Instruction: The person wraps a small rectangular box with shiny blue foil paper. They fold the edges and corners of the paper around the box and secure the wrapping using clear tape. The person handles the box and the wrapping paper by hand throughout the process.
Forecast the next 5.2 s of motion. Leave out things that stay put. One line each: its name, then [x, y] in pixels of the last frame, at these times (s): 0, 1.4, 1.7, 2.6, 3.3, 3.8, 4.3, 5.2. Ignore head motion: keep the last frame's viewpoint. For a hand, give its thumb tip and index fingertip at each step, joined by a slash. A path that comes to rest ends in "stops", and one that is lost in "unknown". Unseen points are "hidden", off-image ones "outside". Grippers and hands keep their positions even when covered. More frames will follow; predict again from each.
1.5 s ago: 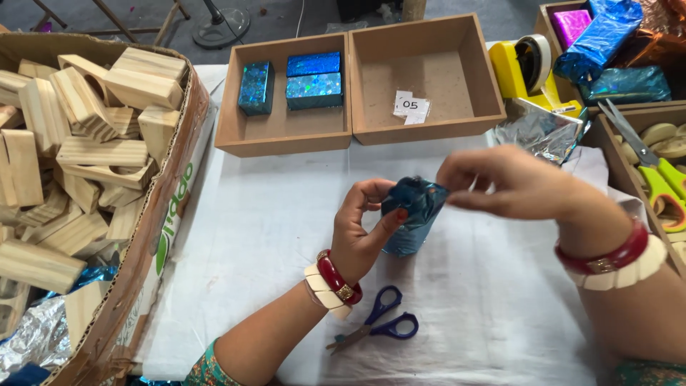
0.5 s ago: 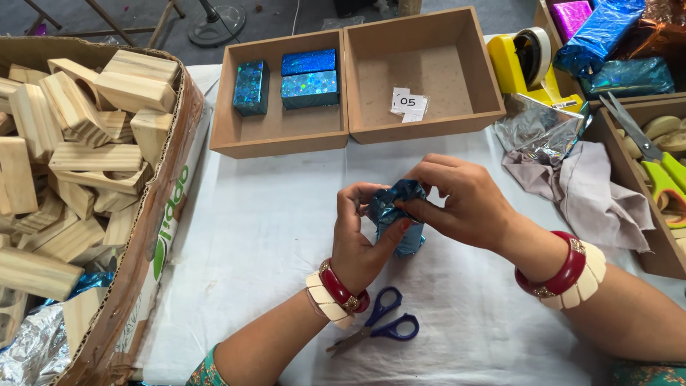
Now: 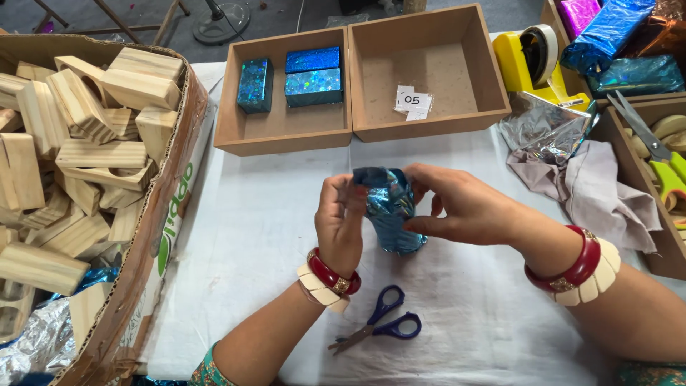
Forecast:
box in crinkled blue foil: [393, 210] [389, 218] [389, 220] [392, 202] [403, 198] [413, 201] [420, 206] [415, 206]
left hand: [364, 194]/[365, 185] [367, 194]/[369, 185] [375, 210]/[359, 164] [382, 210]/[364, 162] [399, 212]/[375, 182] [413, 219]/[384, 190] [420, 227]/[402, 205] [417, 227]/[413, 201]
right hand: [408, 227]/[394, 184] [401, 239]/[385, 197] [404, 240]/[379, 189] [400, 202]/[397, 171] [422, 188]/[408, 170] [407, 197]/[405, 156] [425, 177]/[417, 167] [437, 209]/[402, 172]

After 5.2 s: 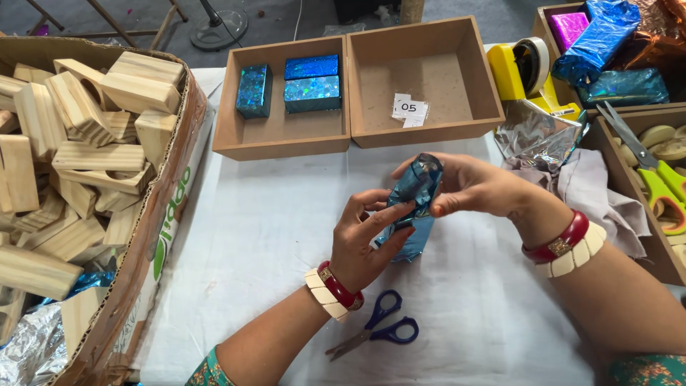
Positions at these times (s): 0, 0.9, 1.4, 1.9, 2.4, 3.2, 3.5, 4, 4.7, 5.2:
box in crinkled blue foil: [412, 209] [413, 226] [393, 216] [389, 213] [387, 211] [399, 220] [406, 222] [403, 221] [405, 221] [410, 225]
left hand: [413, 230]/[410, 204] [422, 230]/[398, 184] [407, 220]/[395, 187] [391, 209]/[378, 190] [384, 214]/[377, 196] [397, 215]/[377, 199] [395, 216]/[384, 204] [400, 219]/[378, 190] [398, 219]/[381, 184] [403, 216]/[397, 193]
right hand: [433, 212]/[398, 176] [401, 208]/[407, 191] [394, 211]/[402, 199] [404, 211]/[384, 196] [400, 214]/[394, 213] [405, 218]/[400, 188] [421, 216]/[401, 196] [411, 235]/[393, 183] [410, 214]/[410, 185] [417, 208]/[417, 192]

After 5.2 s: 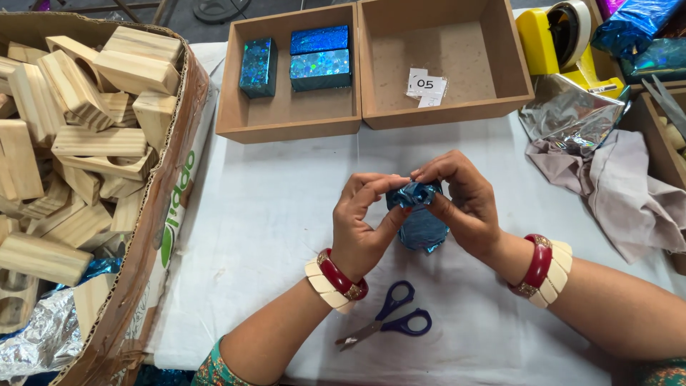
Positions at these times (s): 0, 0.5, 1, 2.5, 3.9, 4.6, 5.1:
box in crinkled blue foil: [418, 216] [419, 215] [420, 214] [416, 221] [411, 208] [408, 206] [401, 201]
left hand: [410, 207]/[403, 182] [392, 198]/[402, 186] [396, 204]/[400, 192] [396, 200]/[397, 197] [417, 216]/[406, 186] [405, 213]/[401, 197] [405, 207]/[377, 171]
right hand: [426, 198]/[425, 181] [425, 189]/[432, 181] [422, 193]/[428, 185] [426, 198]/[419, 188] [423, 207]/[416, 191] [415, 204]/[417, 205] [422, 205]/[411, 205]

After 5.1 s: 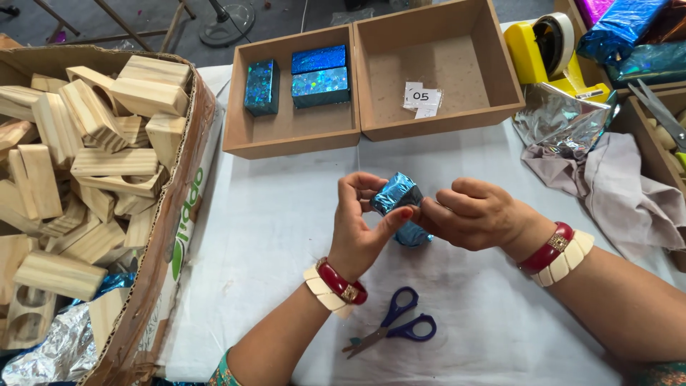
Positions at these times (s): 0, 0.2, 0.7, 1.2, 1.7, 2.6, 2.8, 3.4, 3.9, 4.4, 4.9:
box in crinkled blue foil: [402, 208] [402, 208] [407, 213] [441, 169] [444, 203] [464, 207] [458, 219] [454, 220] [431, 191] [413, 183] [417, 196]
left hand: [406, 214]/[378, 179] [403, 210]/[373, 173] [416, 229]/[387, 185] [423, 247]/[425, 242] [435, 255]/[439, 246] [432, 263]/[435, 259] [433, 260]/[437, 255] [420, 234]/[439, 238] [409, 227]/[398, 192] [373, 188]/[374, 175] [378, 184]/[384, 188]
right hand: [423, 212]/[412, 212] [418, 213]/[408, 212] [425, 227]/[409, 189] [432, 236]/[430, 237] [434, 188]/[423, 180] [522, 182]/[479, 125] [499, 239]/[433, 178] [490, 234]/[448, 193] [480, 198]/[463, 161] [475, 188]/[477, 174] [458, 224]/[425, 171]

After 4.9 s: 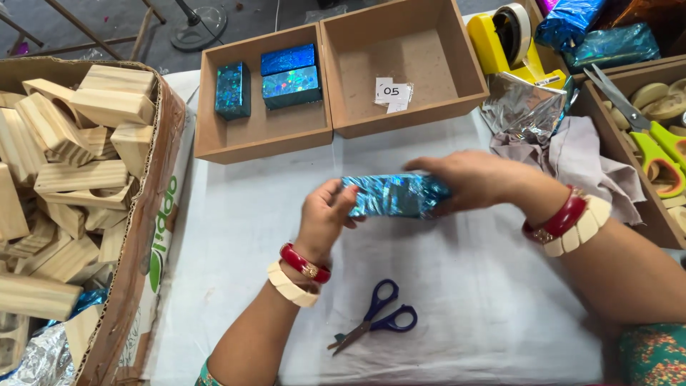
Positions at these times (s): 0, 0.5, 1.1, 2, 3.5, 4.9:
box in crinkled blue foil: [392, 196] [370, 186] [372, 182] [384, 179] [401, 178] [394, 182]
left hand: [353, 186]/[360, 190] [339, 177]/[347, 183] [343, 181]/[339, 175] [348, 180]/[342, 171] [368, 175]/[355, 165] [385, 191]/[368, 170]
right hand: [434, 221]/[399, 171] [402, 208]/[404, 169] [425, 187]/[435, 181] [445, 122]/[459, 127] [606, 83]/[641, 57] [396, 200]/[394, 149]

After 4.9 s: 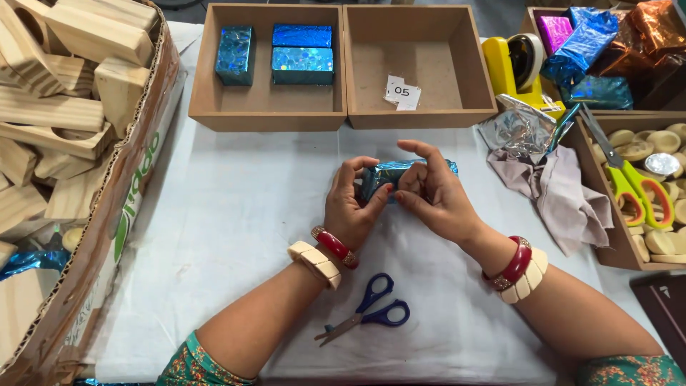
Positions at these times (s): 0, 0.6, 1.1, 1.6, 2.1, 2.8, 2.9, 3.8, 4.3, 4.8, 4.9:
box in crinkled blue foil: [399, 178] [395, 177] [406, 174] [410, 174] [406, 177] [409, 208] [400, 196] [342, 183] [341, 192] [329, 190] [329, 189]
left hand: [389, 186]/[373, 162] [391, 189]/[373, 160] [396, 194]/[371, 163] [402, 204]/[375, 166] [384, 190]/[364, 166] [411, 233]/[397, 187] [402, 221]/[387, 189] [324, 170]/[323, 156] [334, 166]/[331, 147] [314, 167]/[315, 157] [315, 166]/[310, 154]
right hand: [398, 197]/[402, 144] [412, 186]/[413, 142] [402, 194]/[403, 141] [400, 199]/[405, 136] [420, 183]/[446, 106] [415, 206]/[411, 189] [419, 191]/[415, 169] [382, 229]/[374, 180] [383, 222]/[370, 197] [404, 196]/[409, 170] [485, 127]/[503, 107]

